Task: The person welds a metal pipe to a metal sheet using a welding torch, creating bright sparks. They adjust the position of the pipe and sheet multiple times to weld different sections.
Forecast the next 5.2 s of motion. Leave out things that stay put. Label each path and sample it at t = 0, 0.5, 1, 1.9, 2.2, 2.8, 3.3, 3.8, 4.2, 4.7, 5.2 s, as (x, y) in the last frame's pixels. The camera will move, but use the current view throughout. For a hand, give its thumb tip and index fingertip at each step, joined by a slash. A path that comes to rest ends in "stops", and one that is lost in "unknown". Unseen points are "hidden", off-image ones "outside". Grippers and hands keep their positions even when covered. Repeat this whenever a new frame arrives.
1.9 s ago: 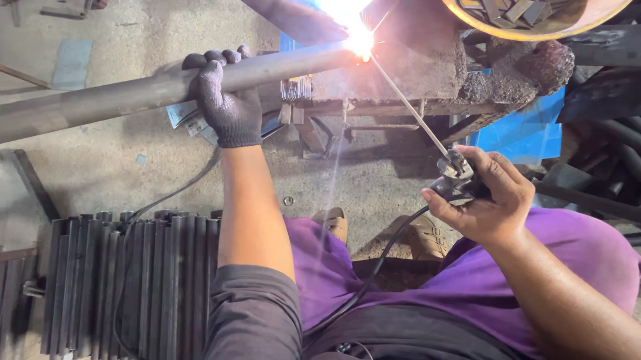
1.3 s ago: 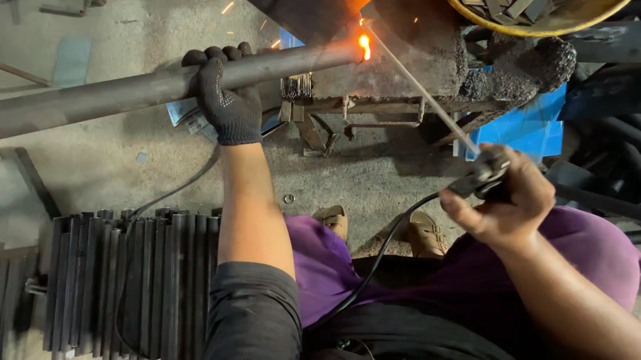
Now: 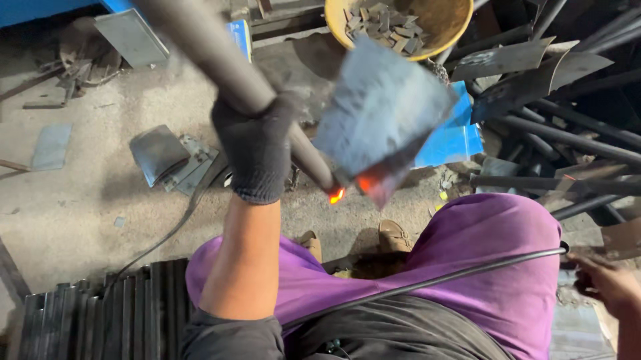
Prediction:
steel pipe with attached metal sheet: (285, 135) (359, 194) (347, 191) (344, 196) (344, 197) (347, 194) (345, 188) (346, 185) (344, 181) (346, 186) (347, 186)
welding electrode holder with rod and cable: (584, 274) (554, 259) (521, 243) (492, 226) (550, 231) (526, 226) (530, 229) hidden hidden hidden hidden
left hand: (292, 99)/(271, 84) (354, 188)/(364, 190) (353, 210)/(357, 215) (373, 243)/(347, 235) (367, 247)/(348, 234) (370, 247)/(351, 235) (368, 223)/(363, 228) (370, 218)/(363, 220) (371, 233)/(361, 190) (358, 277)/(391, 245) (359, 276)/(391, 244)
right hand: (573, 253)/(567, 261) (561, 233)/(565, 237) (505, 234)/(515, 233) (477, 219)/(485, 217) (536, 212)/(540, 220) (523, 223)/(511, 221) (516, 231)/(511, 231) (539, 229)/(521, 224) (544, 232)/(520, 227) (544, 235)/(521, 228) (549, 242)/(524, 239)

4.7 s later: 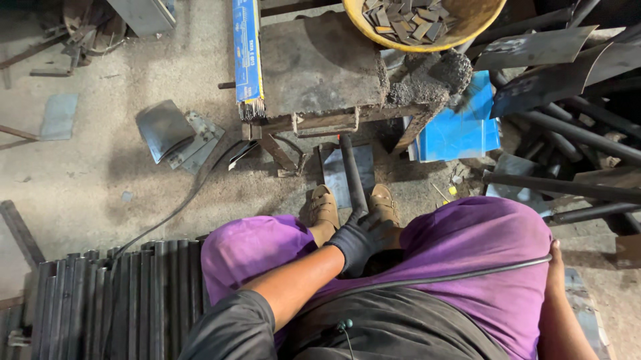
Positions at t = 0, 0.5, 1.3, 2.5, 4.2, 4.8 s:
steel pipe with attached metal sheet: (353, 174) (353, 175) (351, 174) (355, 177) hidden (318, 53)
left hand: (359, 267)/(395, 237) (361, 266)/(395, 236) (368, 263)/(387, 237) (358, 221)/(343, 166) unknown
right hand: (557, 235)/(533, 226) (562, 243)/(535, 237) (431, 189)/(467, 143) (501, 175)/(538, 154) (563, 195)/(567, 188) (549, 167)/(563, 155)

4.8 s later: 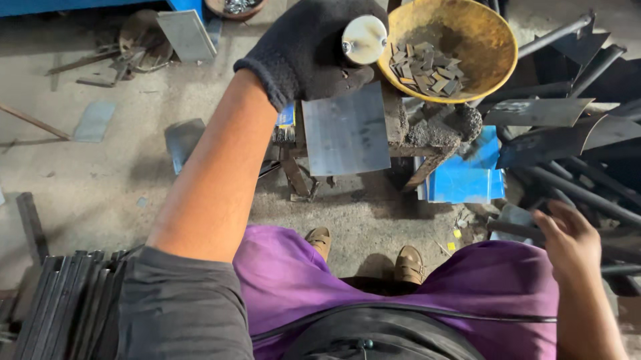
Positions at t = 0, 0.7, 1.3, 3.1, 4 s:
steel pipe with attached metal sheet: (351, 85) (355, 104) (349, 108) (345, 75) (345, 75)
small flat metal tab: hidden hidden (438, 70) (345, 136) hidden
left hand: (368, 69)/(381, 34) (306, 166)/(293, 154) (303, 160)/(291, 145) (343, 145)/(342, 148) (330, 101)/(329, 102)
right hand: (536, 215)/(549, 205) (425, 96)/(431, 88) (424, 84)/(423, 78) unknown

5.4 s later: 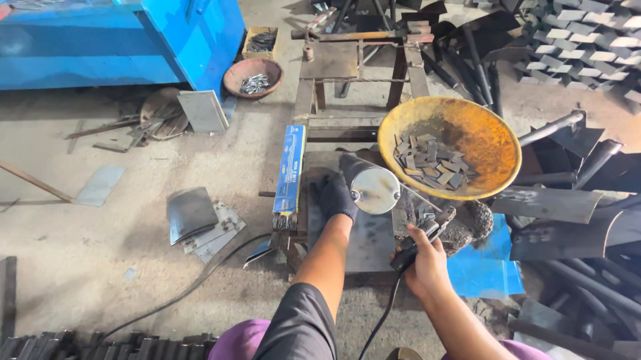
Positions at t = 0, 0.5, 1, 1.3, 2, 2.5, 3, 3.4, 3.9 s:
welding electrode holder with rod and cable: (425, 237) (422, 238) (425, 239) (418, 240) (412, 247) (403, 244) (426, 240) (403, 249) (396, 259)
right hand: (410, 227)/(416, 231) (407, 228)/(413, 232) (408, 231)/(410, 233) (403, 231)/(409, 234) (407, 231)/(405, 240) (387, 242)/(393, 244) (423, 227)/(420, 235) (399, 235)/(402, 239) (395, 242)/(395, 246)

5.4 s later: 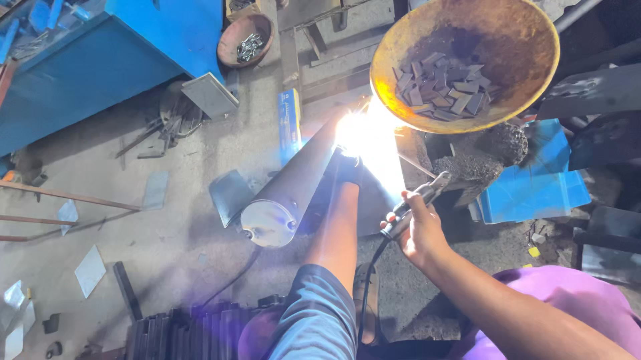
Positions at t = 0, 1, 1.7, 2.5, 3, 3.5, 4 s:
steel pipe with attached metal sheet: (312, 165) (312, 165) (312, 165) (299, 173) stops
welding electrode holder with rod and cable: (416, 204) (466, 185) (463, 171) (421, 164) (413, 166) stops
left hand: (348, 142)/(342, 136) (340, 150)/(321, 139) (341, 154)/(310, 131) (324, 148)/(326, 130) (324, 162)/(312, 138) (327, 156)/(321, 140) (327, 151)/(320, 136)
right hand: (406, 192)/(409, 196) (469, 165)/(458, 177) (441, 171)/(460, 160) (399, 189)/(430, 146) (394, 191)/(411, 154) (395, 192)/(414, 156) (394, 193)/(417, 148)

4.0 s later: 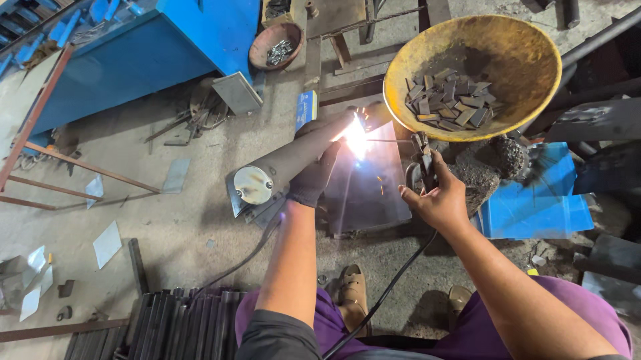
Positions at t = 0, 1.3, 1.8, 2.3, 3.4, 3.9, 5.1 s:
right hand: (401, 188)/(428, 148) (401, 192)/(421, 159) (402, 191)/(421, 161) (403, 190)/(421, 160) (402, 191)/(422, 159) stops

